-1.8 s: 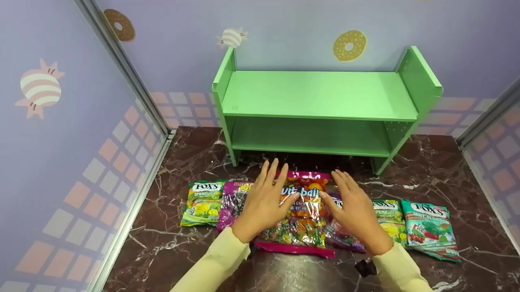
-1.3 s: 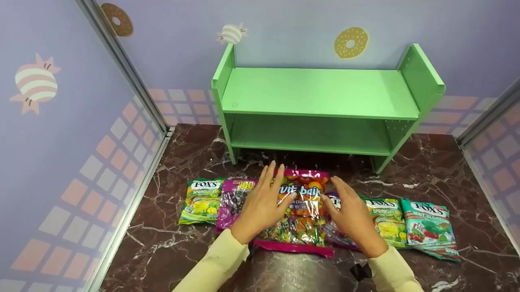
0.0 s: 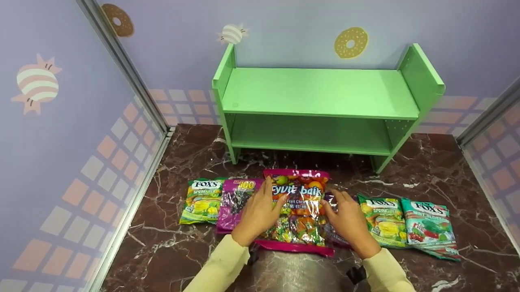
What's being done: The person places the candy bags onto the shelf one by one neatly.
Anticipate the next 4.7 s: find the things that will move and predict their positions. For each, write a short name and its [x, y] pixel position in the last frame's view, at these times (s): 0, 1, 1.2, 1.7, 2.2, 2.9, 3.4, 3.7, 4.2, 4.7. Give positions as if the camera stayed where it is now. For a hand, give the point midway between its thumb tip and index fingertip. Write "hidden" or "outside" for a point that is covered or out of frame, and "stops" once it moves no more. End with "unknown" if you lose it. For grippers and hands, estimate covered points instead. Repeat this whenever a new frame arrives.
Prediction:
left hand: [275, 182] [273, 190] [273, 190] [275, 192] [277, 193] [282, 192] [282, 192] [281, 192] stops
right hand: [323, 192] [318, 199] [318, 200] [315, 202] [313, 204] [313, 203] [312, 203] [311, 203] [310, 202] [308, 199]

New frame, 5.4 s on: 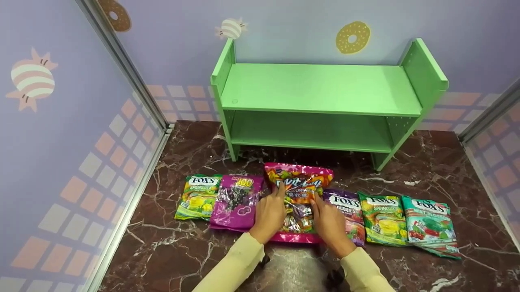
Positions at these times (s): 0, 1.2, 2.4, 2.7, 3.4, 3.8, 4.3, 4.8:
large pink Fruit Ball candy bag: [297, 203] [299, 194] [302, 184] [302, 180] [301, 169] [301, 163] [301, 151] [299, 141]
left hand: [278, 186] [278, 176] [276, 166] [276, 163] [273, 151] [272, 144] [272, 132] [272, 119]
right hand: [310, 193] [312, 182] [317, 174] [316, 170] [316, 158] [315, 151] [317, 140] [315, 128]

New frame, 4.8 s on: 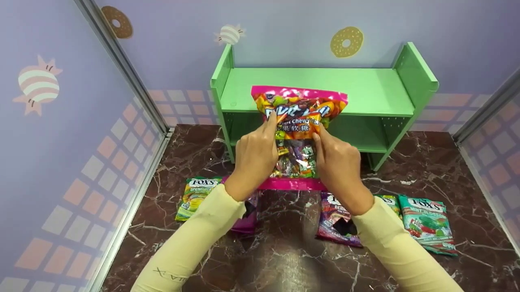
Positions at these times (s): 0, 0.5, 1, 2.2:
large pink Fruit Ball candy bag: [296, 140] [295, 128] [296, 117] [297, 98]
left hand: [269, 120] [269, 107] [268, 95] [272, 77]
right hand: [311, 127] [312, 115] [311, 103] [314, 89]

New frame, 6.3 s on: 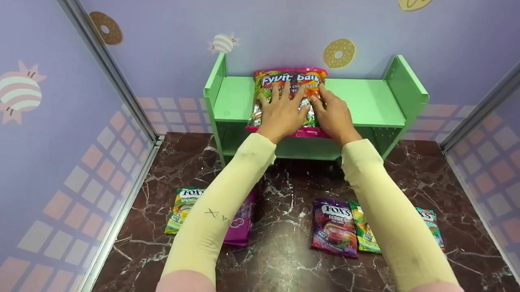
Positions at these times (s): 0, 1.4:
large pink Fruit Ball candy bag: [289, 102] [271, 101]
right hand: [312, 87] [292, 88]

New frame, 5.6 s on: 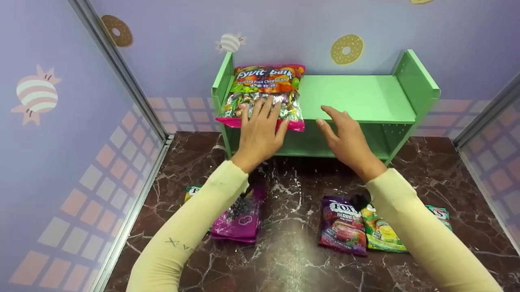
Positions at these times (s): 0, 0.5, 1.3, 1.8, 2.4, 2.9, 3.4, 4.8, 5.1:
purple Fox's Berries candy bag: [343, 225] [343, 225] [343, 225] [343, 225] [343, 225] [343, 225] [343, 225] [332, 222] [329, 222]
left hand: [282, 109] [290, 125] [300, 149] [306, 157] [312, 169] [311, 185] [314, 199] [309, 210] [306, 210]
right hand: [316, 111] [336, 130] [356, 158] [361, 169] [359, 185] [358, 209] [354, 221] [338, 220] [339, 219]

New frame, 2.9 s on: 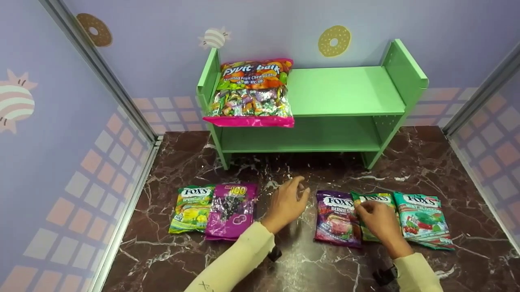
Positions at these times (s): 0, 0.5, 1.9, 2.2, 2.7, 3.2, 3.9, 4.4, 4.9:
purple Fox's Berries candy bag: [338, 218] [338, 218] [326, 217] [323, 217] [322, 217] [323, 218] [322, 219] [323, 215] [324, 208]
left hand: [304, 181] [307, 194] [303, 205] [300, 205] [300, 209] [302, 212] [306, 214] [305, 208] [306, 202]
right hand: [352, 202] [348, 215] [332, 214] [333, 213] [338, 218] [336, 218] [333, 218] [334, 212] [336, 205]

